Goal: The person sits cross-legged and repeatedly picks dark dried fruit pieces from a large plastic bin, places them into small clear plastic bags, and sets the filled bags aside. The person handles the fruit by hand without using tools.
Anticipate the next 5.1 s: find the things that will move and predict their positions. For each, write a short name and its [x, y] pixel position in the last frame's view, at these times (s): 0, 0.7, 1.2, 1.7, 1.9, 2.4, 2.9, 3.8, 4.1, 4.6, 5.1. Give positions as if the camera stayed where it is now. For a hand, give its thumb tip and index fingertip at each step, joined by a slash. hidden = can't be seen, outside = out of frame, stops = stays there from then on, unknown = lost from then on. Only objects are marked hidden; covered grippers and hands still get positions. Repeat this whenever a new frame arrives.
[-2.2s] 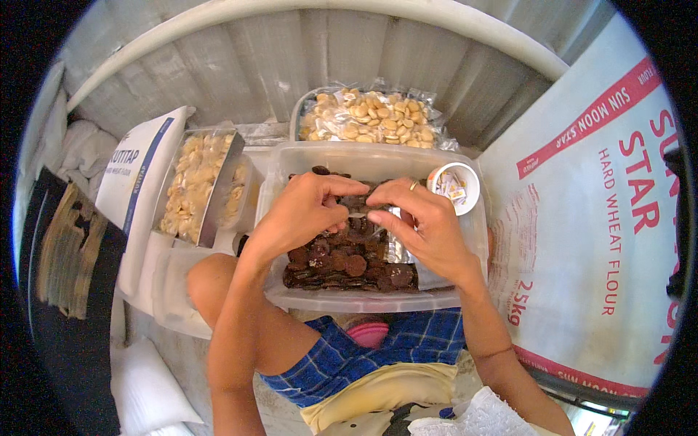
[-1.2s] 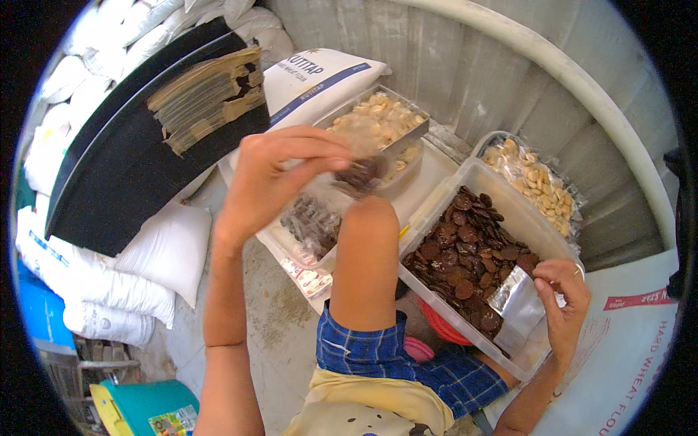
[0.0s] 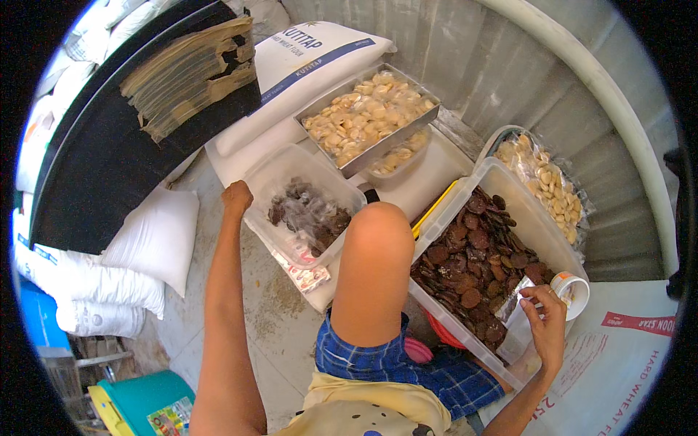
small clear plastic bag: hidden [518, 304] [517, 313] [559, 284] [585, 278] [572, 270] [573, 268] [508, 205] [504, 188] [497, 198] [495, 200]
handful of dark brown round pieces: hidden hidden hidden hidden hidden hidden hidden hidden hidden [500, 225] [519, 240]
left hand: [246, 193]/[244, 193] [455, 153]/[455, 144] [538, 248]/[537, 238] [566, 230]/[521, 226] [578, 214]/[547, 242] [577, 243]/[569, 241] [579, 243]/[556, 250] [534, 150]/[506, 151] [511, 157]/[510, 156] [495, 155]/[501, 161] [492, 159]/[498, 166]
right hand: [523, 301]/[525, 295] [514, 309]/[521, 308] [518, 300]/[520, 293] [582, 287]/[588, 275] [594, 303]/[604, 292] [573, 288]/[590, 271] [586, 261]/[585, 256] [510, 227]/[518, 215] [484, 229]/[491, 206] [513, 228]/[509, 216] [544, 227]/[518, 215]

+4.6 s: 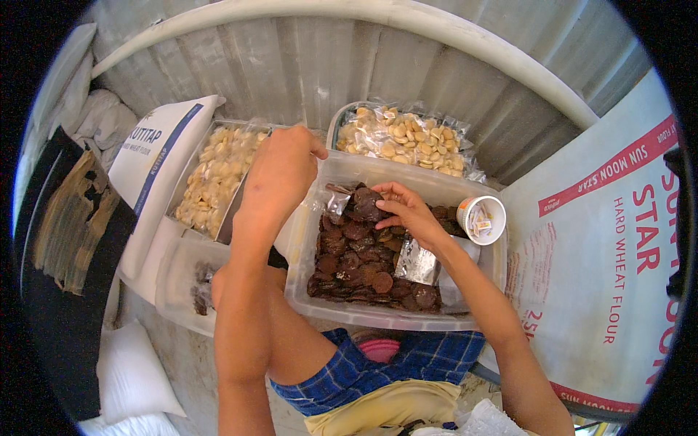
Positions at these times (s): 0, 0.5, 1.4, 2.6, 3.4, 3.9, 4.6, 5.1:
small clear plastic bag: [333, 190] [334, 192] [334, 192] [397, 220] [408, 210] [424, 215] [388, 212] [396, 219]
handful of dark brown round pieces: [366, 205] [389, 207] [355, 197] [428, 211] [409, 206] [399, 210] [385, 216] [392, 224]
left hand: [305, 156]/[317, 156] [306, 161]/[320, 161] [309, 164]/[324, 159] [392, 211]/[408, 187] [395, 212]/[414, 180] [402, 183]/[424, 169] [367, 193]/[379, 182] [369, 203]/[388, 191]
right hand: [379, 200]/[372, 191] [407, 179]/[374, 187] [353, 215]/[356, 204] [450, 187]/[417, 188] [421, 232]/[418, 198] [422, 232]/[433, 224] [486, 215]/[487, 211] [480, 227]/[483, 225]

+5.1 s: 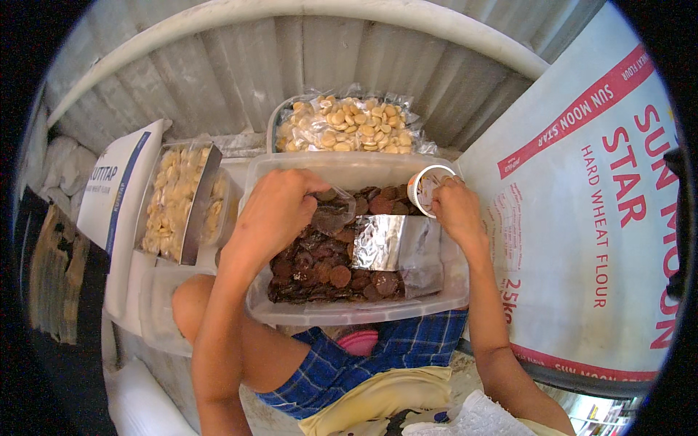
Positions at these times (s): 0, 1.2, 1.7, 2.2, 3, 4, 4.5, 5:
small clear plastic bag: [333, 211] [349, 205] [122, 297] hidden hidden hidden hidden hidden
small clear plastic bag: hidden hidden hidden hidden [383, 237] [345, 212] [350, 212] [342, 239]
handful of dark brown round pieces: [330, 218] [350, 226] [128, 300] hidden hidden hidden hidden hidden
left hand: [301, 201]/[320, 184] [332, 190]/[311, 183] [108, 291]/[93, 274] [168, 335]/[160, 326] [218, 158]/[218, 131] [284, 106]/[337, 115] [358, 151]/[344, 182] [340, 144]/[355, 183]
right hand: [436, 200]/[440, 198] [381, 209]/[391, 203] [370, 244]/[355, 231] [379, 243]/[370, 232] [388, 238]/[396, 231] [404, 228]/[410, 217] [395, 161]/[391, 136] [377, 193]/[379, 203]

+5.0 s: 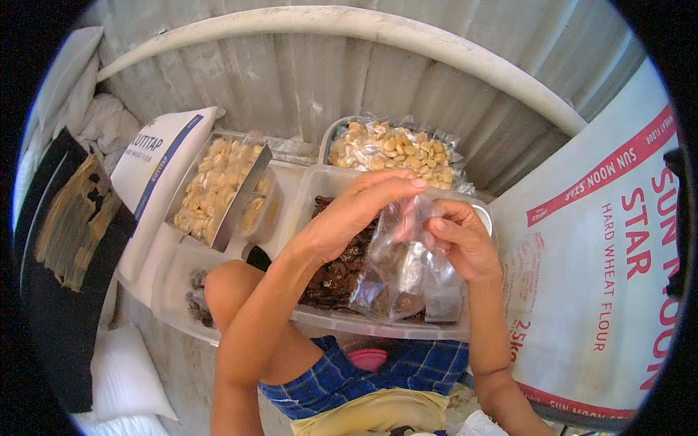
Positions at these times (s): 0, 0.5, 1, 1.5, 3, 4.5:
small clear plastic bag: [395, 253] [343, 158] [323, 152] [335, 162] [388, 228] [397, 237]
handful of dark brown round pieces: hidden hidden hidden [377, 221] [389, 226] [394, 242]
left hand: [414, 172]/[416, 207] [317, 144]/[302, 160] [294, 149]/[302, 142] [304, 159]/[315, 149] [374, 232]/[399, 207] [380, 226]/[384, 229]
right hand: [430, 219]/[429, 229] [370, 203]/[373, 174] [330, 216]/[328, 192] [394, 211]/[366, 200] [424, 229]/[410, 221] [478, 235]/[477, 234]

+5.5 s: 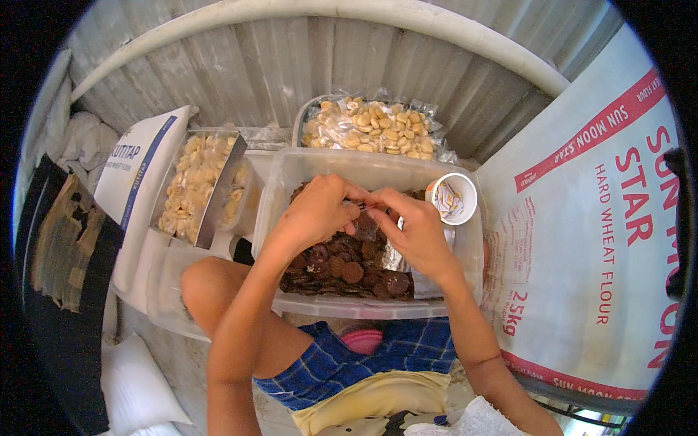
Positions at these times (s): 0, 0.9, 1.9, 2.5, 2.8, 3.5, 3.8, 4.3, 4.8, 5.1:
small clear plastic bag: [364, 220] [183, 230] hidden hidden hidden hidden hidden hidden hidden hidden
small clear plastic bag: hidden hidden hidden [423, 244] [406, 246] [414, 225] [410, 227] [396, 229] [355, 208] [304, 185]
handful of dark brown round pieces: [364, 226] [192, 237] hidden hidden hidden hidden hidden hidden hidden hidden
left hand: [353, 211]/[363, 204] [158, 215]/[145, 188] [172, 267]/[162, 260] [379, 216]/[374, 203] [376, 221]/[372, 209] [404, 203]/[394, 208] [400, 184]/[390, 200] [392, 174]/[382, 201] [348, 180]/[340, 192] [272, 159]/[284, 149]
right hand: [371, 212]/[373, 202] [439, 211]/[434, 203] [415, 226]/[416, 223] [419, 253]/[429, 254] [419, 253]/[431, 253] [415, 205]/[422, 190] [423, 190]/[426, 200] [431, 191]/[424, 191] [362, 212]/[370, 212] [337, 200]/[343, 166]

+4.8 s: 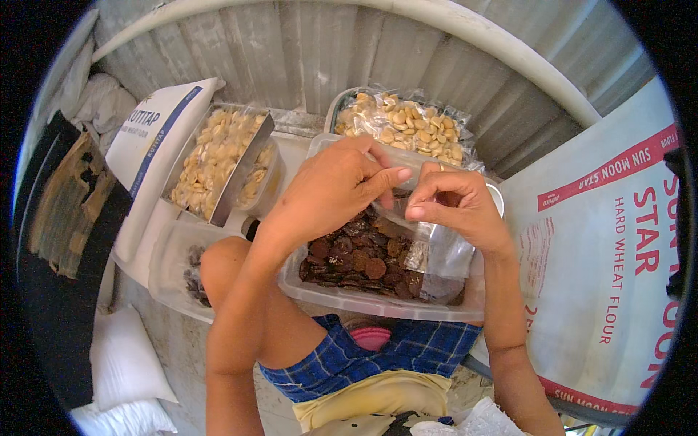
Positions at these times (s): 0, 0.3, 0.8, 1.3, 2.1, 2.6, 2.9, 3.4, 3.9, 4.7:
small clear plastic bag: [401, 205] [348, 173] [338, 193] [331, 185] [366, 197] [380, 201] [380, 198] [395, 188] [392, 189] [368, 192]
handful of dark brown round pieces: hidden hidden hidden [367, 204] [392, 187] [390, 196] [385, 189] [418, 180] [407, 192] [399, 200]
left hand: [398, 175]/[384, 186] [319, 141]/[332, 133] [305, 154]/[324, 142] [296, 153]/[313, 143] [358, 189]/[369, 176] [369, 195]/[389, 176] [374, 191]/[391, 174] [377, 172]/[388, 153] [380, 187]/[398, 162] [362, 185]/[387, 161]
right hand: [411, 210]/[417, 210] [375, 194]/[383, 160] [353, 230]/[348, 202] [367, 214]/[360, 187] [391, 198]/[395, 158] [398, 205]/[406, 176] [388, 199]/[399, 187] [401, 190]/[429, 161] [400, 196]/[413, 172] [416, 185]/[388, 176]

